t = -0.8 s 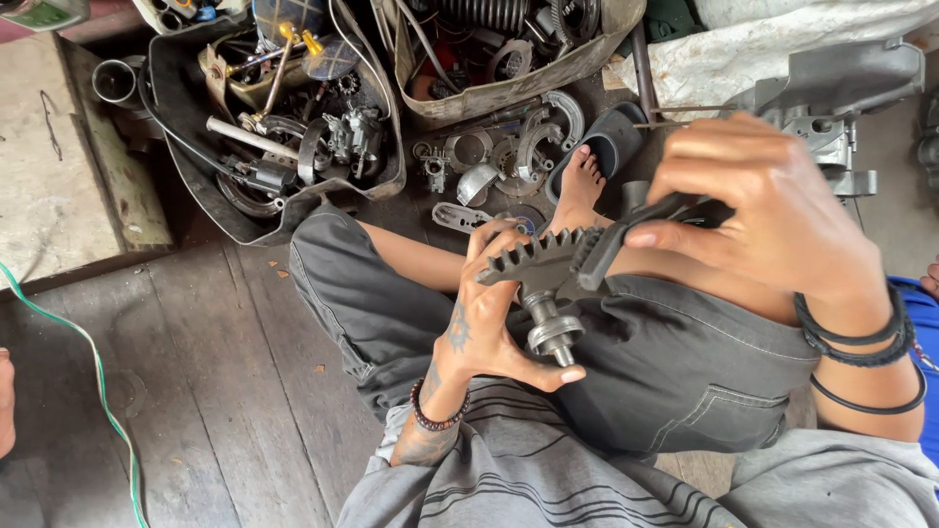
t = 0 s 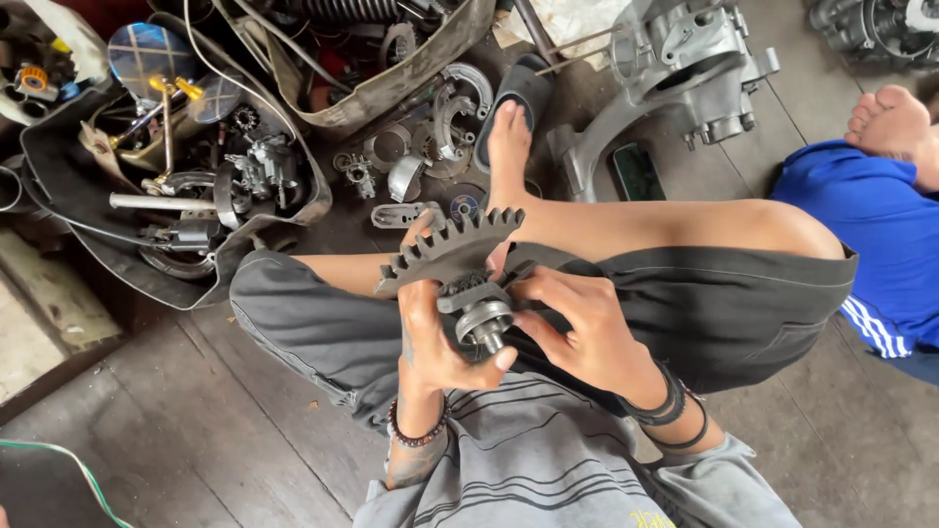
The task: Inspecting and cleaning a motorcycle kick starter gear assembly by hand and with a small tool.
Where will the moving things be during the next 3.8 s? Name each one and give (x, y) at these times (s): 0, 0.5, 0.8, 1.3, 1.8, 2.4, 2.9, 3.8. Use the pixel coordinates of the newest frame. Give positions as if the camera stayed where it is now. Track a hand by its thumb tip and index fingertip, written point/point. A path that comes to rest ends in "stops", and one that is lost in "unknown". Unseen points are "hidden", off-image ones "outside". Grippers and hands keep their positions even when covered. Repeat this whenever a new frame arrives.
kick starter gear assembly: (467, 276) (471, 293) (443, 288) (446, 286) (437, 288) (433, 285) (432, 291) (432, 282)
left hand: (520, 354)/(479, 261) (470, 312)/(453, 309) (443, 297)/(442, 296) (441, 296)/(448, 321) (434, 295)/(437, 301) (430, 294)/(431, 310) (428, 299)/(433, 300) (431, 294)/(432, 314)
right hand: (512, 307)/(506, 304) (504, 333)/(503, 320) (531, 286)/(520, 279) (620, 219)/(643, 197) (613, 212)/(636, 192) (606, 224)/(641, 196) (606, 220)/(647, 197) (613, 209)/(621, 192)

